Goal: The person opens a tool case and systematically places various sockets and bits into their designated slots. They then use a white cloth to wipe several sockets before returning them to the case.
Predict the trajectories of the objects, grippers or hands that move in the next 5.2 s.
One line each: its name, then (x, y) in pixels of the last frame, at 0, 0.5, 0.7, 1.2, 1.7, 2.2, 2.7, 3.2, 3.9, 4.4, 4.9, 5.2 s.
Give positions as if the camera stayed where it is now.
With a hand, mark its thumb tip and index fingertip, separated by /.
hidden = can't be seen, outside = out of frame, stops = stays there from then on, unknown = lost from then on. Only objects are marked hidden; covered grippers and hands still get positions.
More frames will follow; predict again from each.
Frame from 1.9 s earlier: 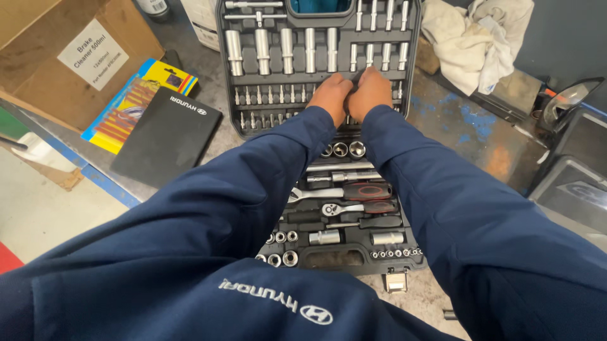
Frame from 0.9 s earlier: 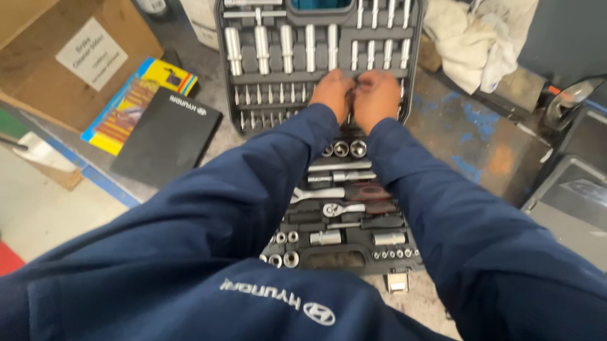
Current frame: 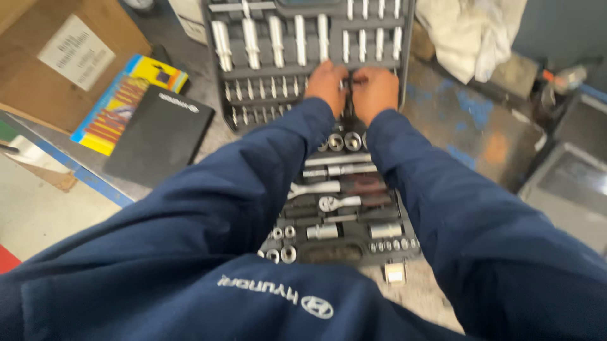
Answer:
small chrome bit socket: (345, 84) hidden hidden hidden hidden hidden hidden hidden hidden (331, 82) (333, 85) (334, 87)
left hand: (345, 92)/(345, 78) (324, 90)/(325, 79) (313, 95)/(312, 87) (326, 78)/(319, 83) (328, 80)/(319, 85) (329, 81)/(320, 85) (330, 80)/(321, 84) (329, 81)/(319, 84) (322, 84)/(319, 84) (329, 80)/(321, 76) (326, 86)/(325, 80) (327, 86)/(328, 81)
right hand: (357, 88)/(357, 80) (355, 84)/(363, 79) (345, 78)/(348, 78) (331, 80)/(338, 84) (333, 79)/(338, 84) (335, 81)/(340, 86) (337, 81)/(342, 86) (335, 86)/(338, 88) (350, 72)/(347, 74) (337, 80)/(340, 73) (339, 82)/(337, 79) (340, 96)/(337, 80)

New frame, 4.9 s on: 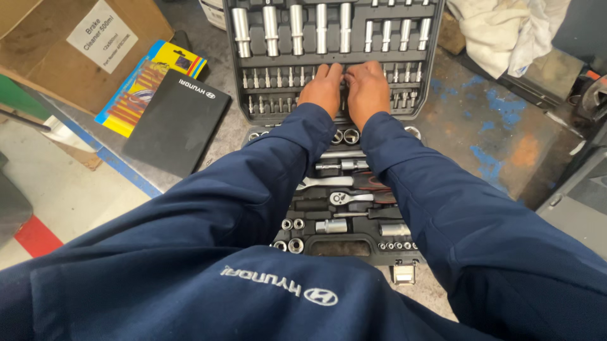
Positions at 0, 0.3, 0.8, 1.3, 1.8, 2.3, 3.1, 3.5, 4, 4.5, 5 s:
left hand: (338, 78)/(337, 72) (339, 79)/(340, 73) (336, 84)/(339, 70) (336, 86)/(325, 71) (336, 86)/(333, 72) (335, 84)/(328, 70) (335, 82)/(321, 73) (331, 83)/(322, 74) (335, 81)/(321, 64) (316, 95)/(301, 88) (318, 100)/(309, 93)
right hand: (351, 74)/(349, 71) (352, 89)/(349, 72) (349, 83)/(353, 73) (342, 86)/(354, 79) (345, 86)/(358, 77) (344, 73)/(354, 69) (331, 68)/(342, 74) (334, 68)/(340, 73) (336, 73)/(344, 73) (341, 56)/(348, 61) (337, 65)/(346, 72)

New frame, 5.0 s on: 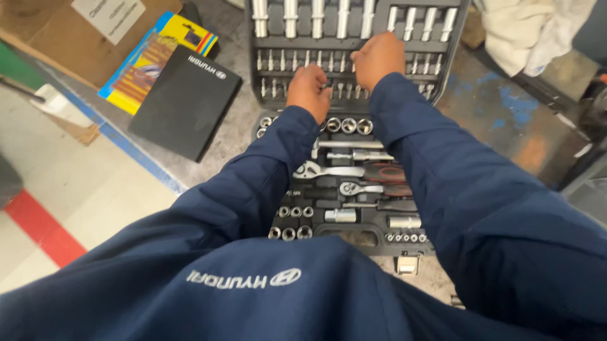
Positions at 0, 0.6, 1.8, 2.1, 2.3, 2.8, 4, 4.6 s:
left hand: (332, 97)/(325, 90) (338, 63)/(328, 72) (330, 64)/(329, 61) (332, 65)/(330, 63) (334, 71)/(328, 67) (336, 74)/(337, 68) (340, 77)/(333, 74) (343, 84)/(328, 83)
right hand: (356, 63)/(364, 71) (340, 65)/(351, 72) (345, 67)/(348, 65) (346, 67)/(349, 63) (344, 72)/(346, 64) (346, 80)/(345, 71) (346, 69)/(347, 65) (397, 137)/(402, 135)

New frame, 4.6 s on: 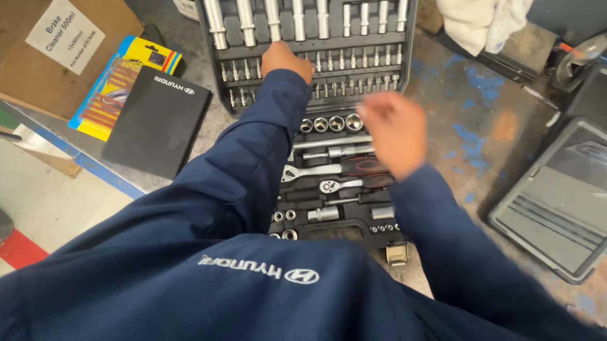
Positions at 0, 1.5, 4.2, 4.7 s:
left hand: (307, 69)/(292, 70) (279, 135)/(286, 124) (289, 185)/(293, 177) (275, 200)/(283, 195)
right hand: (363, 114)/(368, 110) (364, 260)/(370, 236) unknown

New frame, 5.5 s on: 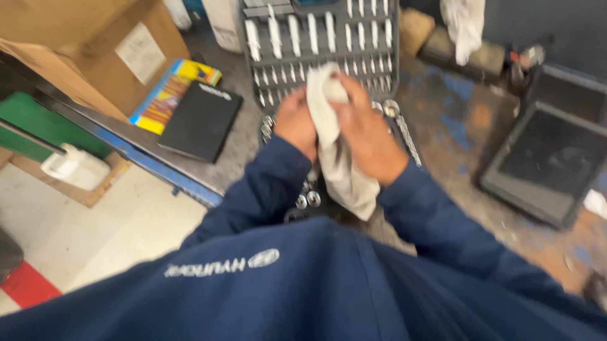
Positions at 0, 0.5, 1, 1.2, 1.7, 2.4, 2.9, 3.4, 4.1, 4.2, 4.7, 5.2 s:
white cloth: (339, 147) (335, 174) (342, 167) (347, 168) (340, 174) (341, 176) (337, 180) (314, 182) (312, 196) (309, 195) (323, 190) (313, 186)
short chrome socket: hidden hidden hidden hidden (324, 120) (313, 130) (322, 128) (306, 124) (300, 150) (300, 147) (309, 144) (308, 146)
left hand: (323, 98)/(328, 92) (331, 123)/(331, 139) (336, 125)/(334, 134) (340, 121)/(336, 130) (309, 109)/(315, 124) (313, 130)/(320, 116) (323, 131)/(325, 120) (292, 122)/(303, 122) (298, 155)/(298, 153) (298, 149)/(301, 156) (310, 150)/(309, 139) (299, 129)/(307, 146)
right hand: (342, 115)/(323, 103) (342, 144)/(343, 123) (352, 143)/(344, 140) (352, 133)/(344, 132) (359, 129)/(349, 120) (362, 130)/(351, 109) (339, 134)/(337, 127) (320, 153)/(320, 136) (312, 165)/(304, 160) (311, 169)/(307, 158) (328, 158)/(316, 156) (323, 156)/(316, 144)

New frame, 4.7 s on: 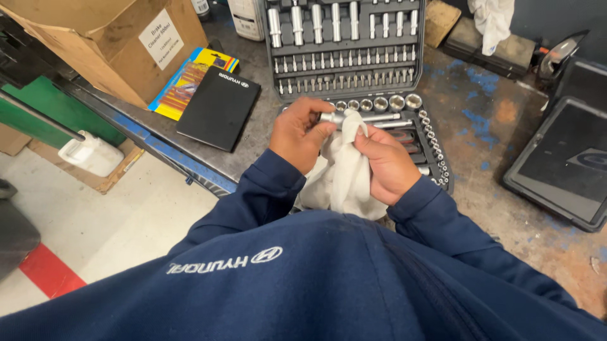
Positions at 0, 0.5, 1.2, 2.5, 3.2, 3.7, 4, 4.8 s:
white cloth: (345, 169) (336, 164) (336, 163) (350, 163) (339, 173) (342, 158) (342, 159) (335, 163)
short chrome socket: (332, 118) (330, 121) (324, 108) (339, 106) (334, 115) (326, 88) (317, 98) hidden
left hand: (333, 125)/(332, 113) (321, 102)/(328, 120) (329, 118)/(332, 118) (323, 99)/(323, 119) (319, 153)/(319, 144) (319, 150)/(318, 141) (319, 149)/(319, 141) (313, 145)/(311, 128)
right hand: (353, 134)/(339, 131) (347, 132)/(341, 118) (341, 126)/(331, 119) (349, 113)/(347, 96) (338, 122)/(332, 117) (325, 101)/(322, 88) (319, 108)/(314, 95) (300, 98)/(299, 92)

